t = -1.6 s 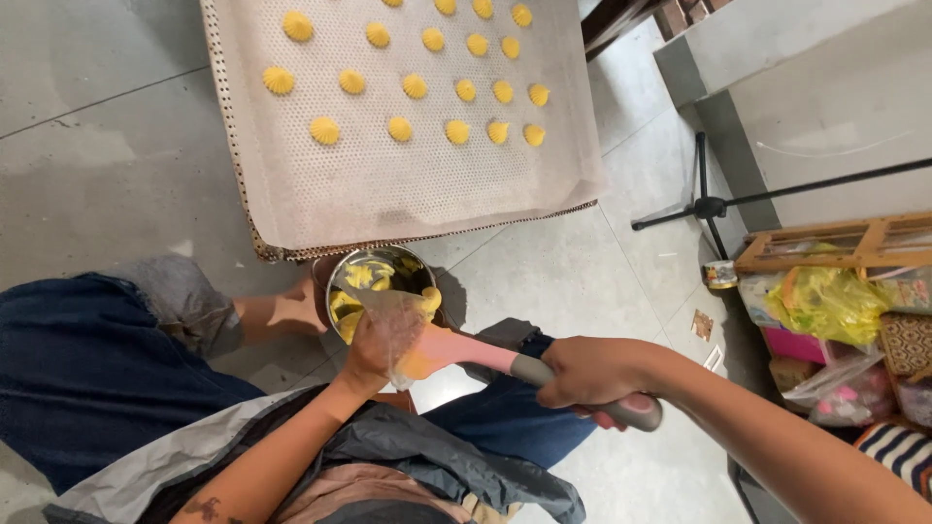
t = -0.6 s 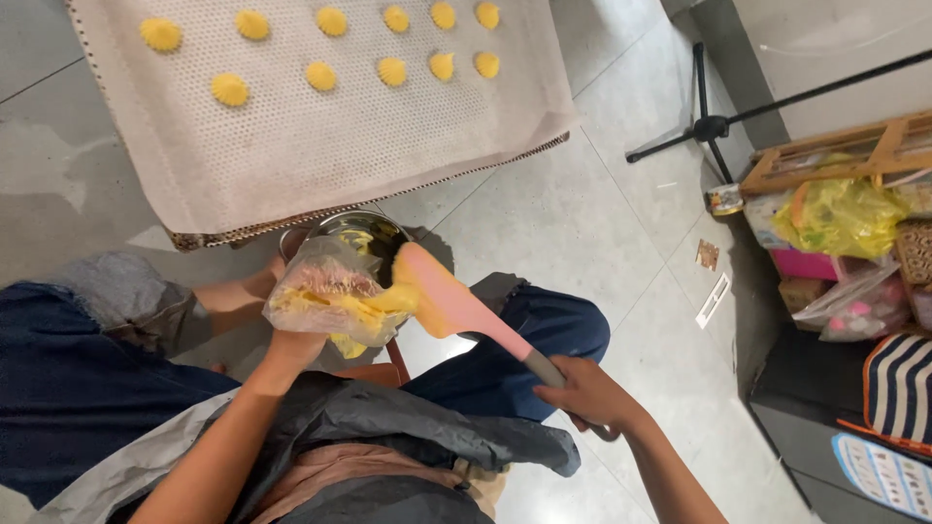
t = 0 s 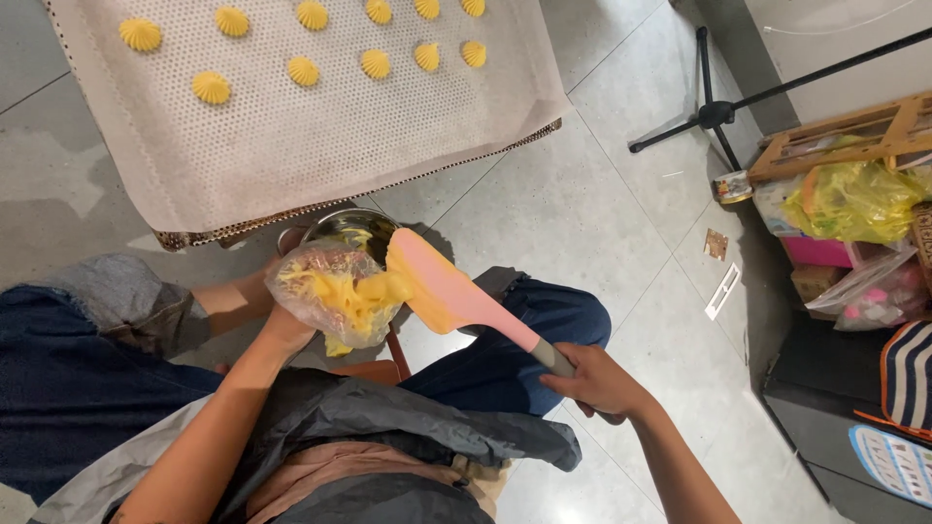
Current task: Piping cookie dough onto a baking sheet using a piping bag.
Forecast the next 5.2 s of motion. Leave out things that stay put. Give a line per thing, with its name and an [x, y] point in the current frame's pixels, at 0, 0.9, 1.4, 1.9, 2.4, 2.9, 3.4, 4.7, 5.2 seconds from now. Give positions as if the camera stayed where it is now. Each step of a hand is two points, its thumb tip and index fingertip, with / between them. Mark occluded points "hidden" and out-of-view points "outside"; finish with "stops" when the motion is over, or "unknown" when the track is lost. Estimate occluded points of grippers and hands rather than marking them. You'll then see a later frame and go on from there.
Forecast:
pink spatula with gray handle: [498, 319] [467, 322] [504, 350] [418, 306] [339, 316] stops
clear piping bag of yellow dough: [335, 294] [363, 281] [365, 287] [344, 312] [369, 330] [345, 323] [362, 307] [433, 357] [420, 357]
left hand: [345, 303]/[343, 268] [404, 306]/[384, 264] [389, 299]/[390, 276] [362, 330]/[358, 315] [370, 362]/[363, 335] [333, 338]/[340, 321] [325, 323]/[323, 292] [440, 408]/[417, 344] [422, 368]/[405, 364]
right hand: [542, 381]/[547, 373] [503, 389]/[521, 371] [569, 411]/[562, 399] [432, 334]/[441, 330] [419, 282]/[392, 285] [446, 269]/[454, 250] [490, 295]/[480, 225] [396, 380]/[387, 328] [358, 353]/[339, 326]

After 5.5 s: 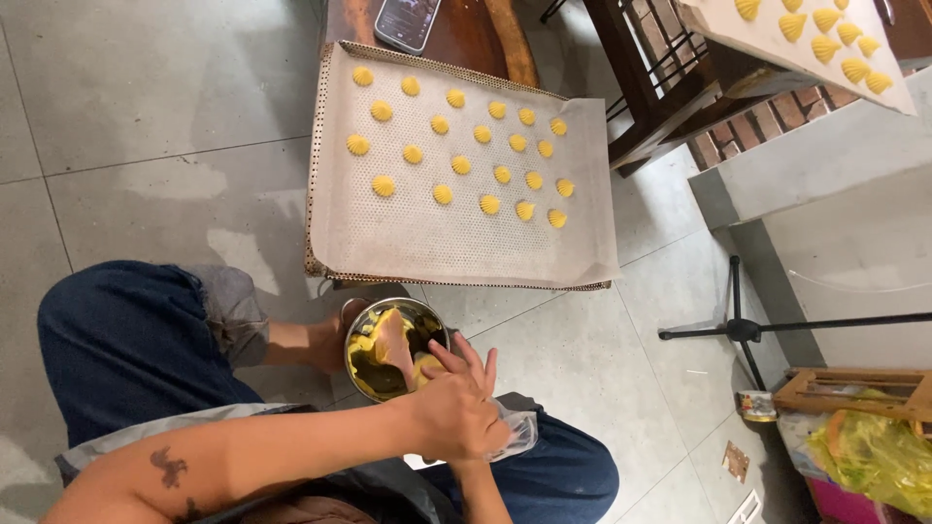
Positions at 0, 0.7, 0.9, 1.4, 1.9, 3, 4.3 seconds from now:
clear piping bag of yellow dough: [473, 416] [488, 418] [508, 415] [520, 404] [523, 393] [489, 191] [454, 169]
left hand: [490, 431]/[476, 425] [499, 428]/[484, 420] [504, 474]/[509, 395] [490, 438]/[498, 357] [485, 425]/[484, 334] [218, 300]/[207, 290] [227, 298]/[226, 296]
right hand: [422, 378]/[424, 348] [466, 409]/[468, 410] [490, 404]/[488, 415] [506, 382]/[523, 360] [566, 370]/[528, 391] [491, 154]/[456, 188] [429, 135]/[414, 181]

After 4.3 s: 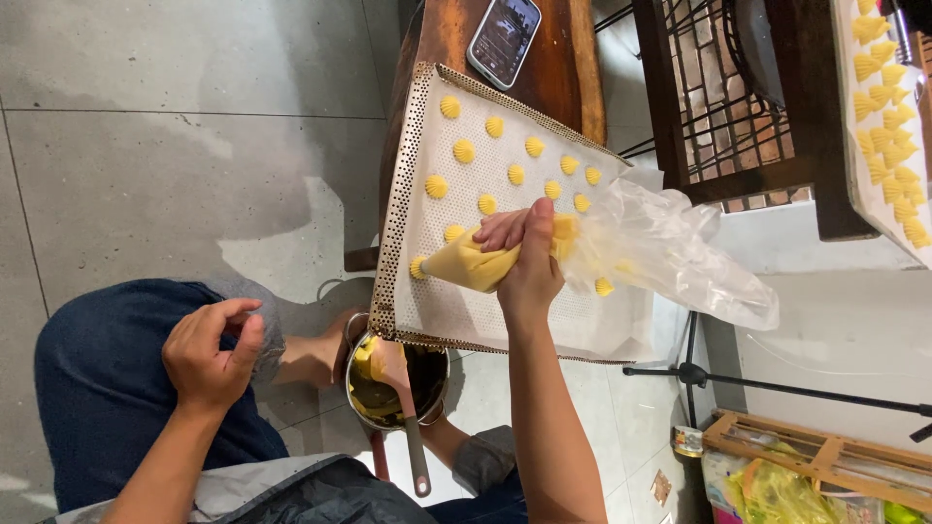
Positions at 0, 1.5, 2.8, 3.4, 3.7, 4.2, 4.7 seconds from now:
clear piping bag of yellow dough: [568, 247] [633, 283] [640, 281] [716, 316] [675, 299] [666, 293] [666, 294]
left hand: [258, 314]/[253, 307] [252, 309]/[249, 306] [251, 307]/[247, 307] [244, 304]/[241, 304] [240, 303]/[240, 302] [237, 302]/[235, 303] [233, 301]/[232, 303]
right hand: [550, 203]/[515, 243] [645, 246]/[601, 272] [641, 243]/[601, 272] [742, 290]/[686, 299] [688, 268]/[644, 286] [672, 257]/[634, 282] [673, 259]/[636, 284]

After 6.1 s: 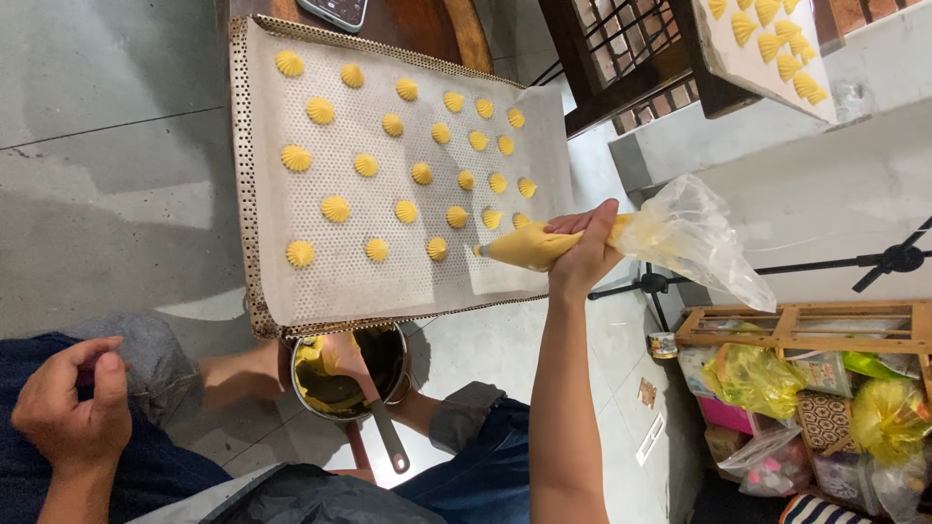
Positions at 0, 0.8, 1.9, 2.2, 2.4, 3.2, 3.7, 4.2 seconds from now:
clear piping bag of yellow dough: [612, 237] [619, 242] [628, 240] [627, 240] [627, 239] [659, 251] [719, 282] [711, 290]
left hand: [107, 362]/[111, 360] [107, 362]/[110, 360] [101, 365]/[101, 363] [103, 365]/[100, 363] [100, 364]/[99, 362] [95, 367]/[93, 362] [493, 408]/[492, 360] [547, 333]/[534, 283]
right hand: [615, 204]/[585, 232] [623, 209]/[593, 235] [639, 210]/[611, 228] [638, 208]/[613, 227] [637, 209]/[612, 228] [676, 223]/[641, 240] [759, 265]/[709, 273] [739, 272]/[694, 277]

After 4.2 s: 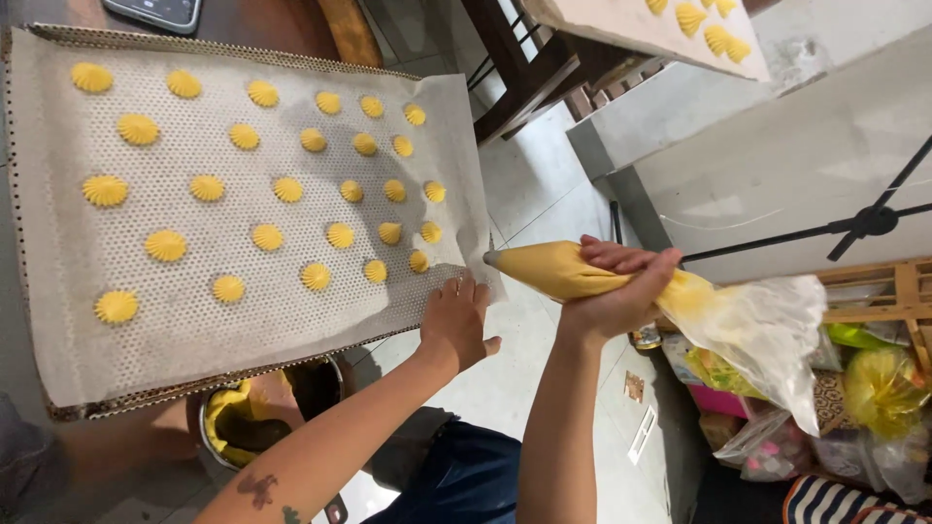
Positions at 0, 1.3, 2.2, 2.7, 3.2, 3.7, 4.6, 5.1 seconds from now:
clear piping bag of yellow dough: [652, 284] [578, 238] [579, 235] [651, 264] [533, 305] [330, 296] [319, 287] [325, 287]
left hand: [495, 342]/[477, 287] [467, 317]/[479, 282] [468, 314]/[477, 282] [469, 315]/[479, 280] [355, 512]/[353, 498] [194, 523]/[196, 501] stops
right hand: [682, 260]/[633, 271] [581, 202]/[553, 226] [582, 201]/[557, 227] [685, 238]/[635, 244] [566, 275]/[504, 302] [309, 250]/[287, 302] [290, 240]/[276, 296] [312, 236]/[292, 294]

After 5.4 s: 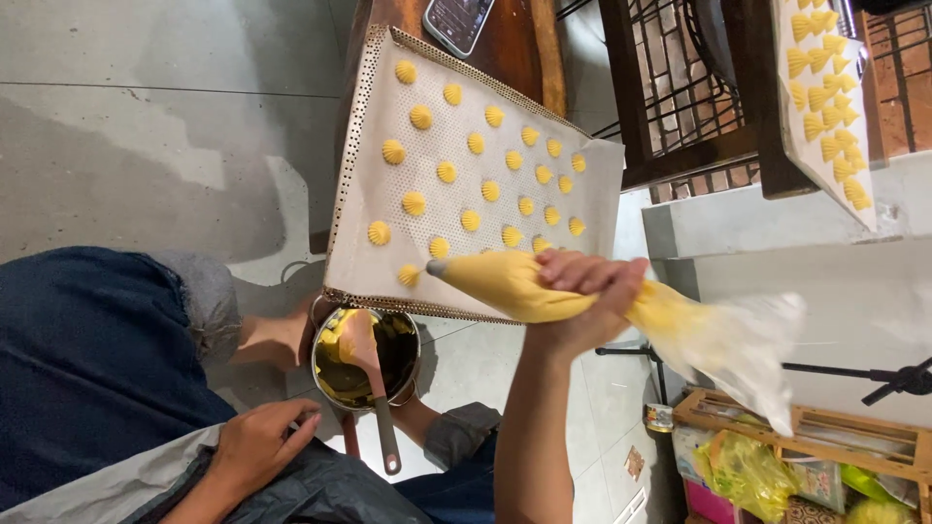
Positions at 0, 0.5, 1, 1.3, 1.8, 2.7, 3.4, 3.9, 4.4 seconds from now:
clear piping bag of yellow dough: [619, 300] [615, 306] [599, 298] [601, 298] [602, 298] [679, 333] [634, 318] [638, 319] [649, 324]
right hand: [651, 269]/[597, 291] [628, 274]/[584, 298] [607, 262]/[567, 293] [609, 261]/[571, 292] [609, 263]/[571, 293] [712, 313]/[662, 323] [650, 287]/[614, 308] [653, 288]/[618, 310] [666, 297]/[629, 315]

